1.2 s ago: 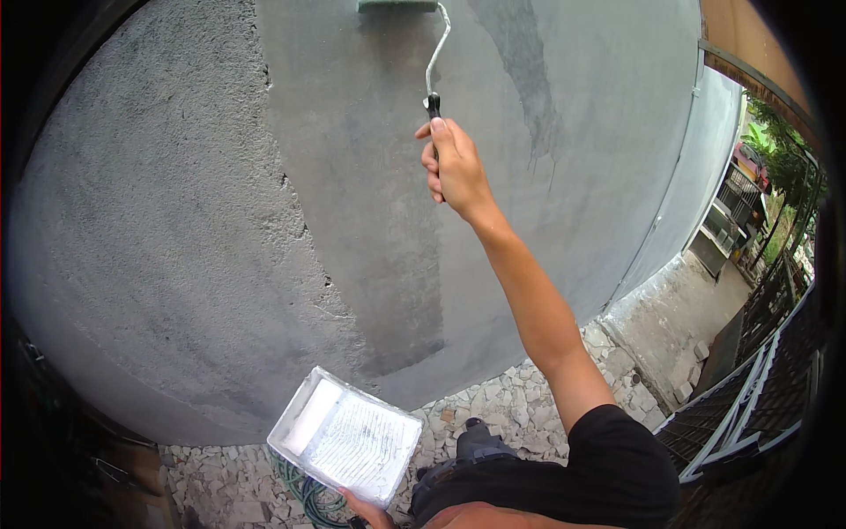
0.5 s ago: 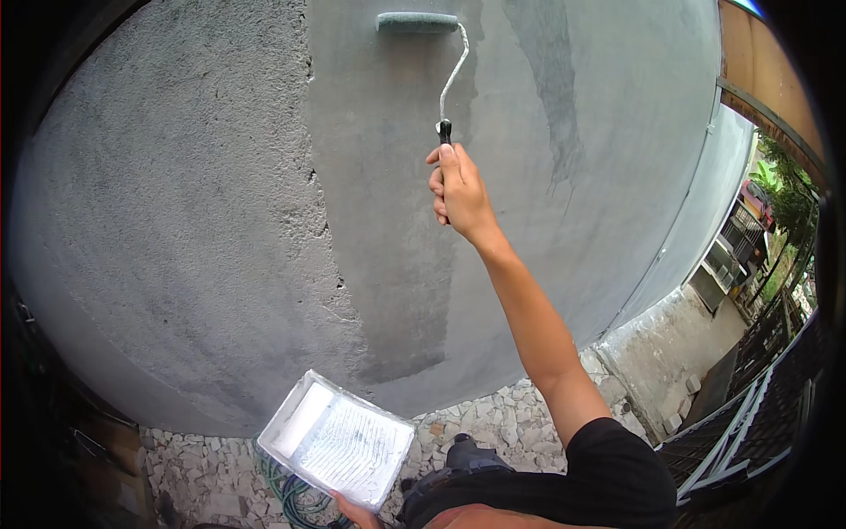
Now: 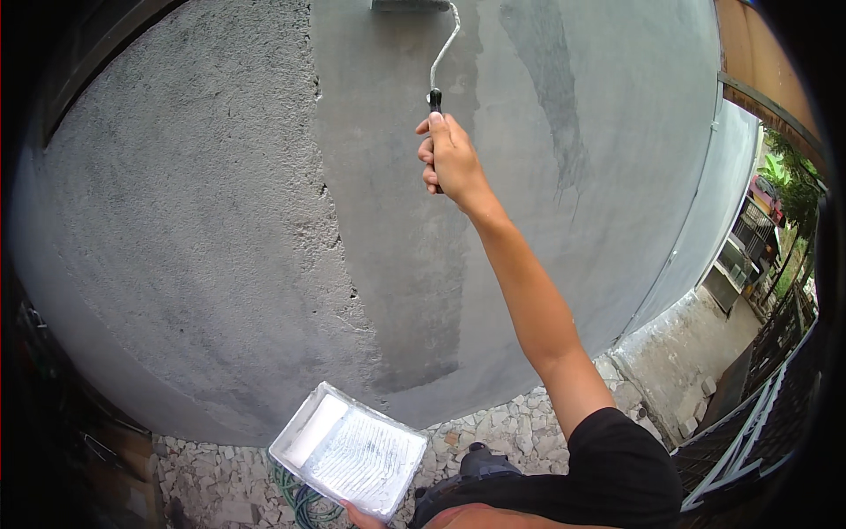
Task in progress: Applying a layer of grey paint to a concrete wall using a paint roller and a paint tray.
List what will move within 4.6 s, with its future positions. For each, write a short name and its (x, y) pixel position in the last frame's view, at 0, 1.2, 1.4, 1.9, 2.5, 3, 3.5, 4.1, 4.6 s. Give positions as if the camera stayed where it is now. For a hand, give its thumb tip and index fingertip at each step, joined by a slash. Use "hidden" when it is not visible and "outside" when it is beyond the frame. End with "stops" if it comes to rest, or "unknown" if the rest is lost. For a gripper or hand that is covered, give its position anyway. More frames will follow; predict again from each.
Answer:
paint roller with black handle: (432, 81) (371, 44) (371, 11) (373, 5) (451, 17) (468, 30) (470, 41) (512, 52) (509, 53)
left hand: (356, 504)/(363, 498) (356, 509)/(355, 504) (352, 503)/(356, 496) (342, 505)/(337, 500) (342, 497)/(339, 492) (350, 497)/(348, 491) (347, 495)/(348, 489) (350, 492)/(353, 484) (336, 486)/(343, 477)
right hand: (434, 112)/(418, 134) (373, 75)/(367, 102) (370, 22)/(366, 52) (389, 19)/(381, 49) (456, 41)/(446, 73) (477, 58)/(460, 81) (477, 69)/(462, 93) (518, 84)/(500, 104) (516, 84)/(501, 107)

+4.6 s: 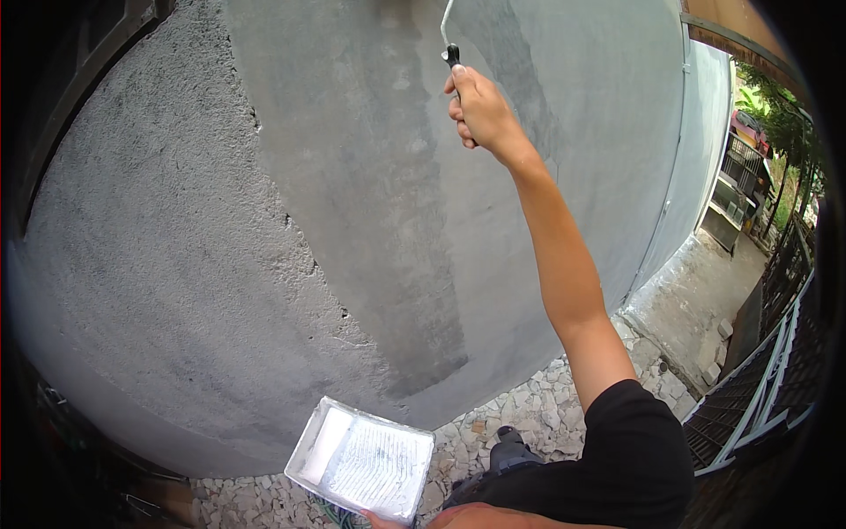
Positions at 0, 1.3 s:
paint roller with black handle: (447, 37) (479, 370)
white plastic paint tray: (360, 460) (396, 455)
left hand: (365, 499)/(371, 488) (382, 505)/(395, 494)
right hand: (459, 69)/(450, 95) (497, 398)/(499, 401)

